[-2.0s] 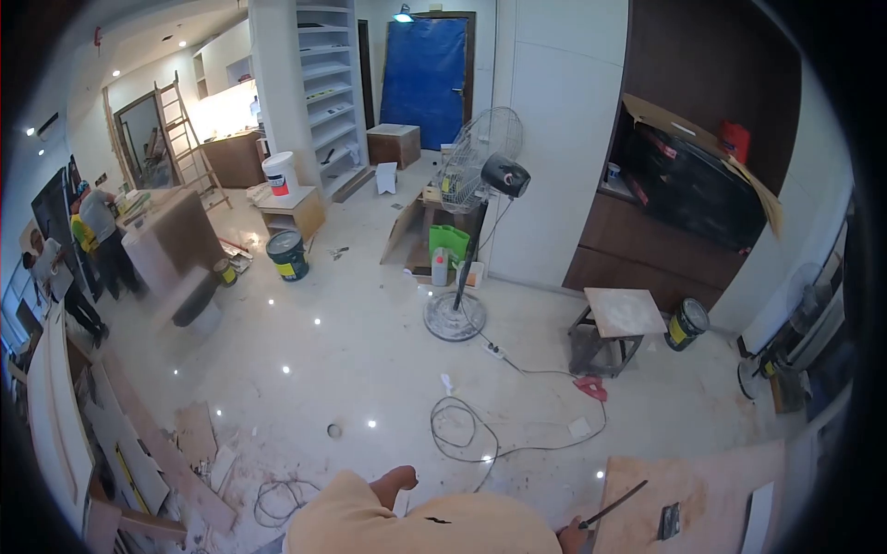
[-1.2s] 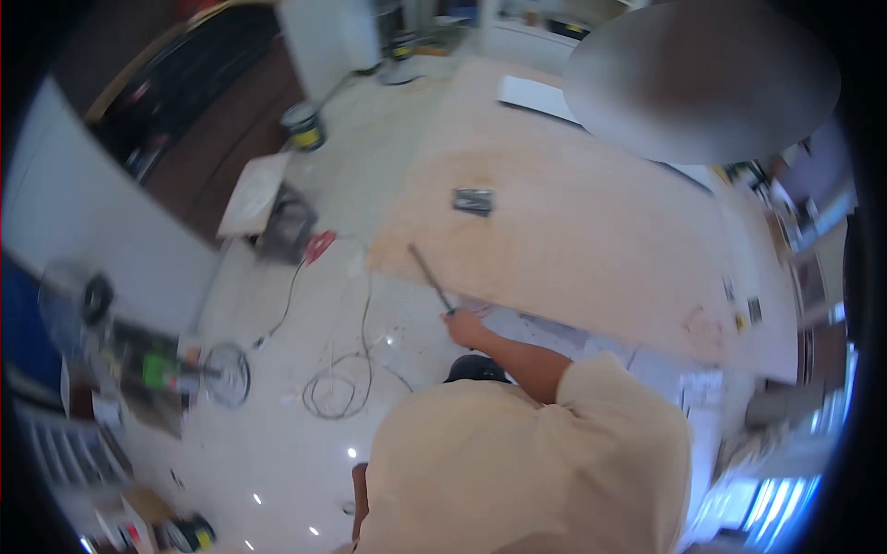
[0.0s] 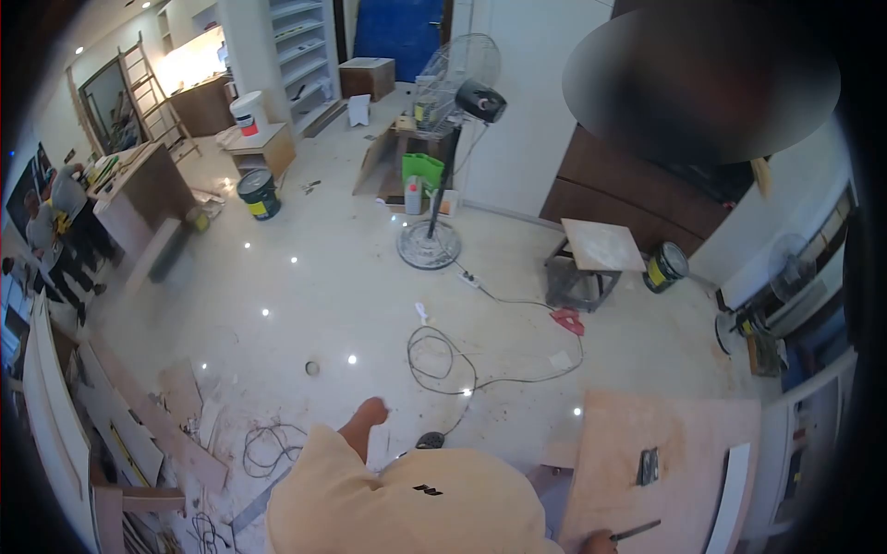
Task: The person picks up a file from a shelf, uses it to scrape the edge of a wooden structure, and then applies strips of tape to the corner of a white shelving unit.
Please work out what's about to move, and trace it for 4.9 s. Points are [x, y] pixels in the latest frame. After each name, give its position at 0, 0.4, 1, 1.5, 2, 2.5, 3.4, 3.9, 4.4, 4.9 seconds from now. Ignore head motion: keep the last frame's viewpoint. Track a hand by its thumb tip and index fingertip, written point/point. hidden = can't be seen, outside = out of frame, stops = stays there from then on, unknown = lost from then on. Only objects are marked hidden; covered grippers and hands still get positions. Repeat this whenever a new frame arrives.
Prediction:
left hand: [387, 410]/[379, 413] [359, 414]/[350, 416] [398, 382]/[388, 383] [382, 403]/[374, 402] [393, 400]/[383, 402] [330, 368]/[330, 375] [255, 266]/[253, 270] [258, 209]/[254, 214] [288, 111]/[287, 115] [277, 134]/[276, 139]
right hand: [608, 535]/[606, 543] [613, 502]/[612, 510] [625, 463]/[625, 468] [629, 465]/[630, 469] [617, 409]/[625, 405] [426, 298]/[431, 299] [320, 177]/[324, 180] [351, 165]/[358, 167] [359, 146]/[360, 149] [353, 84]/[356, 87]

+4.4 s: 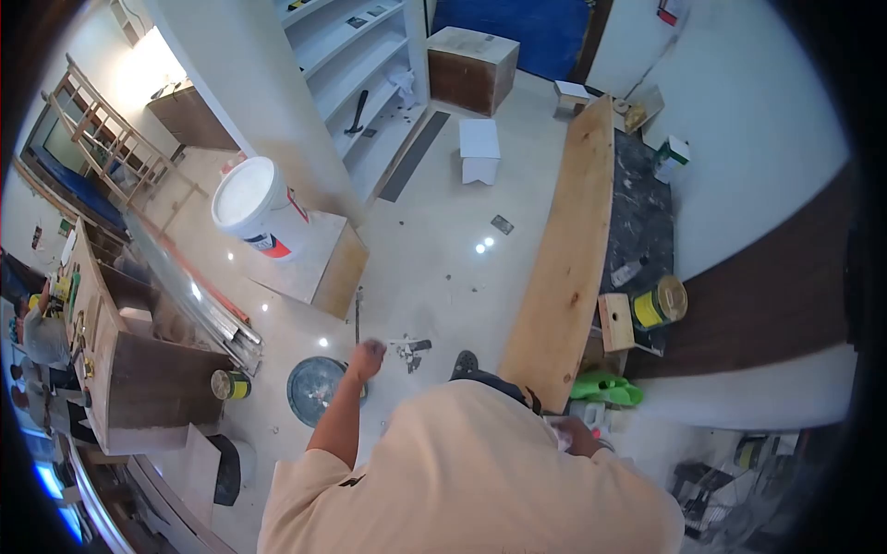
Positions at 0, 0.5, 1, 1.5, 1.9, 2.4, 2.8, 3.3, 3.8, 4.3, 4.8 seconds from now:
left hand: [381, 346]/[381, 354] [348, 321]/[346, 327] [378, 114]/[375, 119] [395, 49]/[394, 52] outside outside outside outside outside outside outside
right hand: [549, 422]/[550, 425] [535, 207]/[540, 214] [528, 218]/[530, 224] [538, 102]/[541, 109] [522, 136]/[527, 141] [501, 125]/[505, 128] [499, 106]/[504, 109] [509, 84]/[512, 88] [491, 68]/[493, 73] [486, 70]/[489, 74] [496, 77]/[499, 80]

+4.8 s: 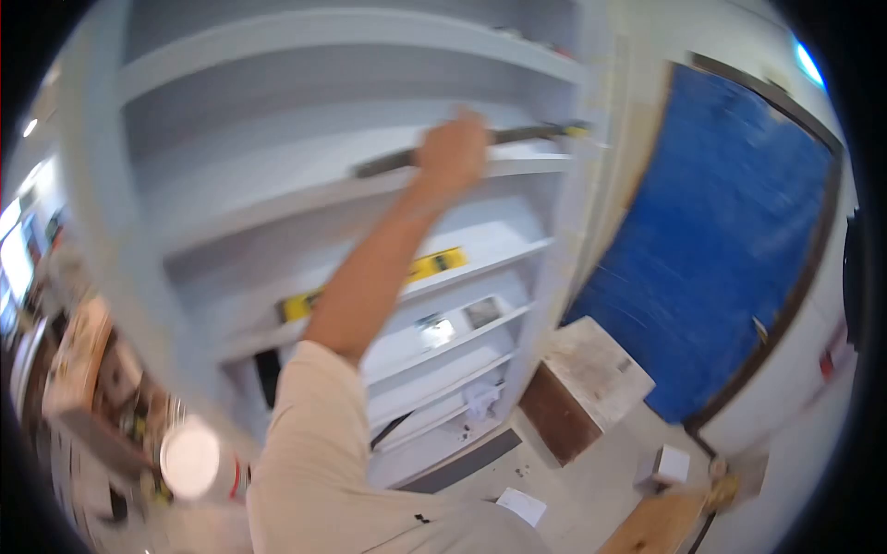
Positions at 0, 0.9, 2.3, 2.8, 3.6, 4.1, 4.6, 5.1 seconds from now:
flat file with black and yellow handle: [468, 143] [346, 553] [192, 542] [142, 533] [153, 526] [185, 524] outside hidden
left hand: [482, 142]/[470, 139] outside outside/[183, 552] [132, 536]/[136, 531] [150, 519]/[153, 518] [182, 519]/[186, 520] outside unknown
right hand: [549, 538]/[548, 542] [391, 510]/[386, 524] [207, 498]/[206, 513] [160, 497]/[156, 508] [281, 546]/[288, 549] outside [204, 526]/[215, 535] unknown

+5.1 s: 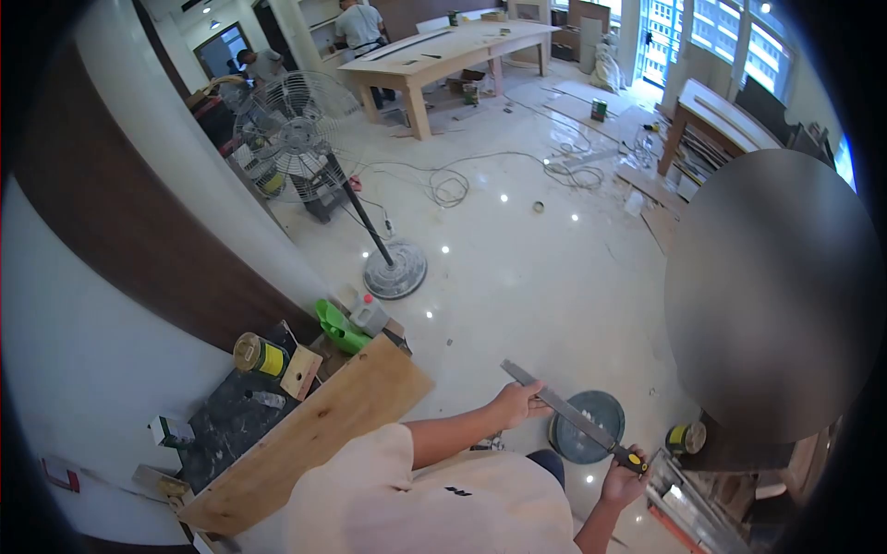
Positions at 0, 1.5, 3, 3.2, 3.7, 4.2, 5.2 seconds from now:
flat file with black and yellow handle: [577, 418] [637, 175] [757, 310] [781, 310] [809, 324] [834, 352] [837, 383]
left hand: [541, 382]/[547, 386] [607, 150]/[611, 156] [760, 274]/[761, 282] [792, 280]/[793, 286] [824, 294]/[823, 303] unknown
right hand: [649, 463]/[645, 457] [691, 209]/[688, 208] [753, 370]/[753, 365] [764, 373]/[764, 369] [788, 380]/[787, 373] [803, 395]/[799, 391] [802, 449]/[805, 436]

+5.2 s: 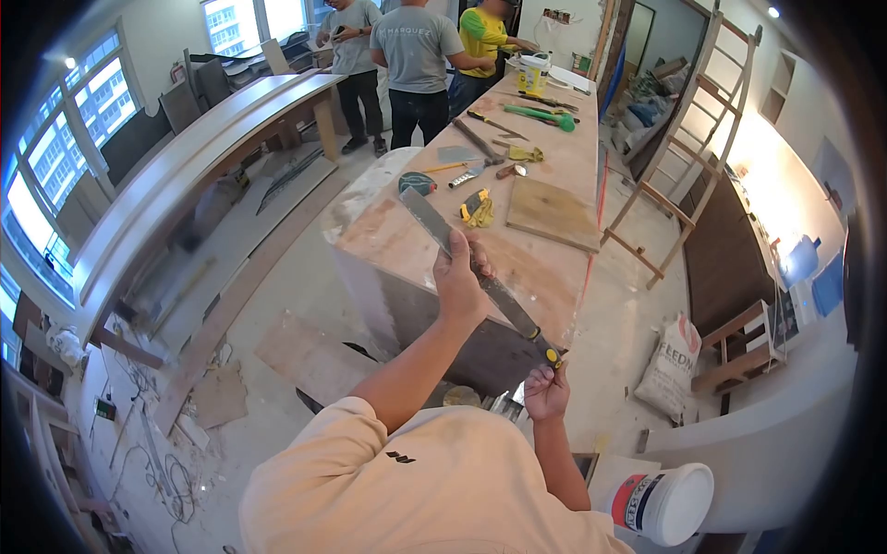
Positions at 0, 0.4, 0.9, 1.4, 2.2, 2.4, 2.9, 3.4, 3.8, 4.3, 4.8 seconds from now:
flat file with black and yellow handle: [488, 283] [472, 254] [503, 214] [524, 225] [460, 283] [459, 290] [473, 300] [479, 285] [495, 319] [542, 325] [497, 334]
left hand: [456, 234]/[475, 238] [453, 210]/[474, 217] [509, 183]/[522, 198] [541, 197]/[539, 215] [379, 227]/[387, 237] [379, 242]/[386, 252] [387, 245]/[406, 255] [434, 230]/[459, 240] [464, 286]/[490, 280] [482, 357]/[487, 341] [498, 344]/[495, 350]
right hand: [567, 362]/[552, 371] [523, 334]/[515, 339] [496, 361]/[516, 331] [499, 351]/[516, 325] [540, 325]/[527, 313] [549, 322]/[532, 310] [563, 335]/[546, 325] [569, 361]/[561, 350] [593, 377]/[578, 363] [661, 307]/[637, 311] [574, 294]/[548, 303]

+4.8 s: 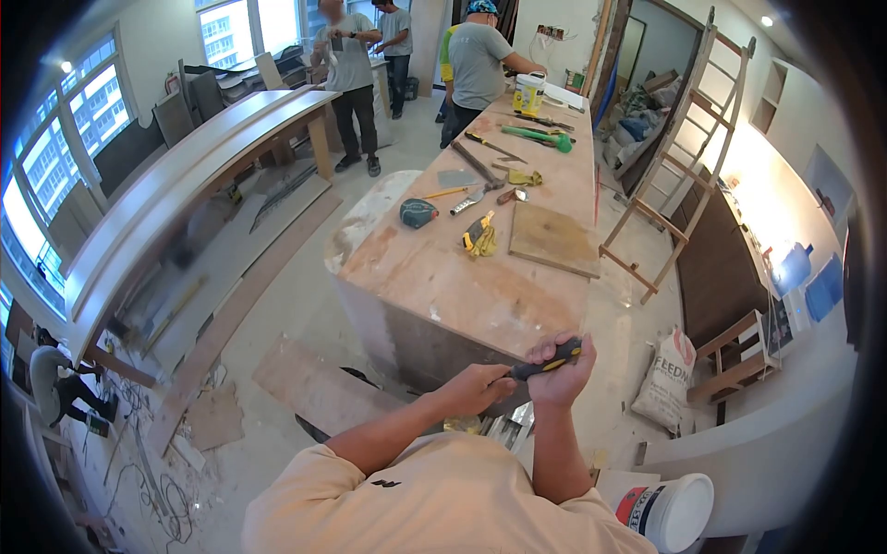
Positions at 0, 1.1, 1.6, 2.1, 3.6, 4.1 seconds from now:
flat file with black and yellow handle: [513, 374] [482, 355] [460, 357] [495, 350] [693, 536] [709, 515]
left hand: [513, 382]/[509, 387] [508, 389]/[499, 396] [496, 389]/[492, 411] [495, 390]/[488, 412] [630, 539]/[650, 534] [584, 444]/[583, 434]
right hand: [589, 335]/[565, 344] [578, 354]/[562, 357] [570, 377]/[540, 386] [566, 379]/[544, 395] outside [666, 545]/[671, 546]

